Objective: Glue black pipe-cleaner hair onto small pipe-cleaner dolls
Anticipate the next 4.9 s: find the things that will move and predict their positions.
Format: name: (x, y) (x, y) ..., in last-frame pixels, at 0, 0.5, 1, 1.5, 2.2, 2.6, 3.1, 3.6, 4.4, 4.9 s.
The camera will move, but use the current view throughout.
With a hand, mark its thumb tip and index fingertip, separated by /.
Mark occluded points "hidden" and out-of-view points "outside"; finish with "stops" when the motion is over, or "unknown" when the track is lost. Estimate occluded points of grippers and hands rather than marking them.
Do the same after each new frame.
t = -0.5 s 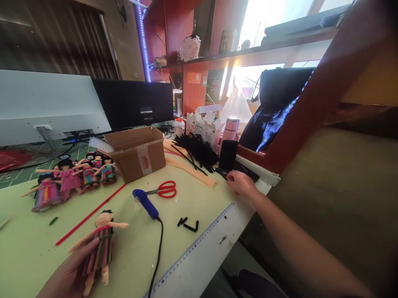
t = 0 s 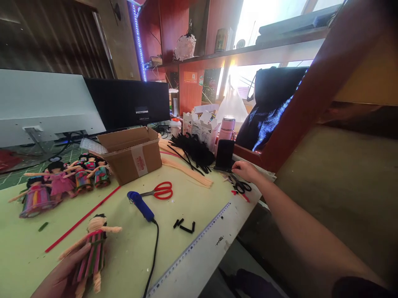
pipe-cleaner doll in striped dress: hidden (94, 250) (88, 251) (82, 253) (79, 249) (47, 248) (57, 253) (34, 254) (38, 253) (39, 252)
blue hot glue gun: (140, 205) (140, 205) (140, 205) (140, 205) (140, 205) (140, 205) (140, 205) (140, 205) (140, 205) (136, 195)
short black pipe-cleaner piece: (176, 223) (176, 223) (176, 223) (176, 223) (175, 227) (128, 233) (86, 286) stops
short black pipe-cleaner piece: (193, 227) (193, 227) (193, 227) (192, 225) hidden hidden (111, 261) stops
right hand: (231, 169)/(231, 166) (231, 175)/(231, 177) (196, 185)/(191, 185) (199, 222)/(193, 226) (182, 226)/(181, 229) (139, 231)/(137, 235) (106, 227)/(103, 233) (111, 226)/(107, 231) (121, 198)/(121, 200) (132, 205)/(144, 203)

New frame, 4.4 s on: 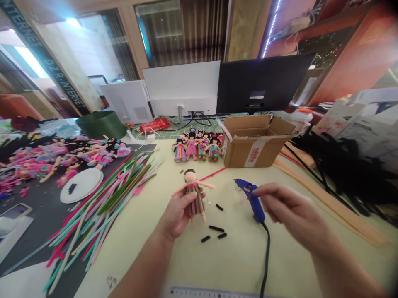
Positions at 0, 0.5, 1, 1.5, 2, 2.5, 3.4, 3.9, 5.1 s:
pipe-cleaner doll in striped dress: (194, 197) (194, 197) (192, 197) (194, 200) (201, 204) stops
blue hot glue gun: (251, 195) (248, 190) (250, 195) (251, 187) (251, 205) stops
left hand: (196, 192)/(197, 186) (202, 195)/(200, 185) (197, 191)/(196, 184) (201, 196)/(198, 187) (208, 204)/(208, 194) stops
right hand: (262, 194)/(254, 194) (241, 197)/(250, 200) (260, 194)/(265, 190) (241, 192)/(243, 196) (237, 207)/(238, 210) (235, 208)/(240, 215) (236, 206)/(241, 214) (235, 206)/(241, 214) (232, 207)/(238, 215)

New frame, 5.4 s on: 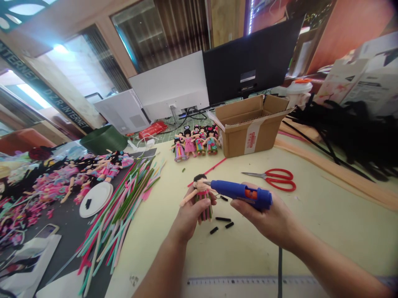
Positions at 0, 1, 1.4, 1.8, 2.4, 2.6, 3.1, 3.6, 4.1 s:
pipe-cleaner doll in striped dress: (203, 199) (203, 199) (203, 199) (194, 194) (193, 196) (190, 196) (198, 198) stops
blue hot glue gun: (243, 194) (242, 194) (241, 194) (259, 168) (254, 178) stops
short black pipe-cleaner piece: (224, 198) (224, 198) (224, 198) (224, 198) (224, 198) (223, 199) (215, 201) stops
left hand: (210, 199)/(207, 186) (209, 199)/(207, 186) (210, 198)/(207, 184) (198, 190)/(198, 184) (197, 189)/(196, 184) (195, 188)/(194, 184) (209, 198)/(203, 187) (210, 198)/(203, 189) (211, 199)/(206, 191)
right hand: (230, 199)/(238, 204) (229, 200)/(237, 205) (228, 201)/(238, 207) (251, 174)/(257, 184) (245, 180)/(244, 182) (228, 200)/(227, 202) (212, 205)/(218, 204) (215, 205)/(218, 206) (216, 204)/(218, 206)

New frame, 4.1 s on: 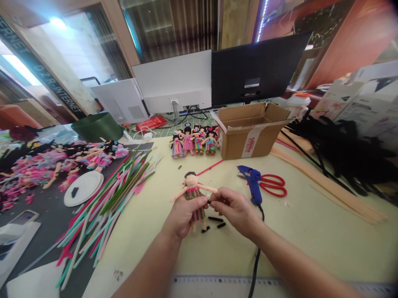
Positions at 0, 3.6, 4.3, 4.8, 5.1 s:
pipe-cleaner doll in striped dress: (195, 199) (192, 208) (200, 202) (204, 204) (205, 204)
short black pipe-cleaner piece: (209, 201) (211, 207) (211, 186) (208, 183) (209, 183)
left hand: (208, 198)/(202, 189) (206, 203)/(200, 196) (209, 198)/(206, 188) (215, 200)/(211, 189) (216, 200)/(212, 189)

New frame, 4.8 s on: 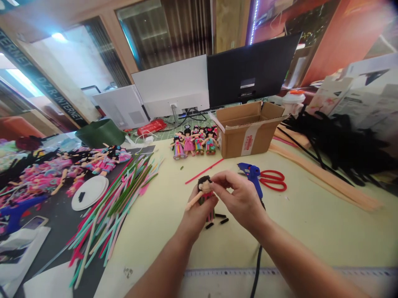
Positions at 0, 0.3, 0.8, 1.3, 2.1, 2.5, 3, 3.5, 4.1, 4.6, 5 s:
pipe-cleaner doll in striped dress: (207, 200) (208, 201) (208, 201) (211, 204) (213, 205) (213, 206) stops
short black pipe-cleaner piece: (210, 180) (210, 180) (211, 181) (213, 184) (214, 185) stops
left hand: (217, 195)/(213, 186) (218, 196)/(213, 186) (219, 197)/(215, 189) (220, 201)/(219, 199) (222, 203)/(220, 193) (222, 204)/(221, 197) (222, 205)/(222, 194) (223, 206)/(222, 199) (223, 207)/(223, 200) stops
right hand: (213, 185)/(211, 183) (213, 184)/(212, 184) (217, 182)/(212, 184) (218, 185)/(213, 183) (217, 188)/(212, 184) (218, 189)/(213, 184) (219, 190)/(213, 184) (220, 189)/(214, 185) (217, 191)/(213, 186) (219, 189)/(214, 183) (216, 193)/(212, 186)

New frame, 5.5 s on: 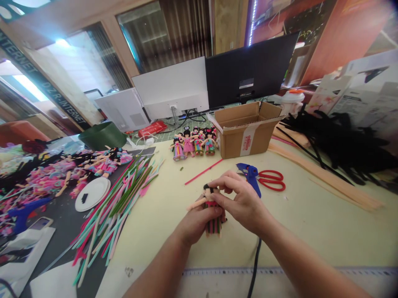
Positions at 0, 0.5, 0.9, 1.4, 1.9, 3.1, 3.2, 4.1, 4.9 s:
pipe-cleaner doll in striped dress: (212, 210) (210, 208) (196, 199) (195, 199) (196, 197) (201, 202) stops
blue hot glue gun: (250, 174) (250, 174) (250, 174) (250, 177) (246, 167) (238, 184) stops
short black pipe-cleaner piece: (211, 190) (210, 188) (193, 179) (192, 177) (196, 177) (208, 184) stops
left hand: (222, 208)/(221, 204) (220, 206)/(219, 206) (203, 193)/(204, 185) (201, 191)/(202, 185) (202, 191)/(204, 187) (208, 200)/(206, 196) stops
right hand: (213, 193)/(209, 189) (215, 188)/(211, 183) (222, 180)/(220, 181) (255, 184)/(257, 177) (237, 171)/(238, 176) (233, 188)/(238, 198) stops

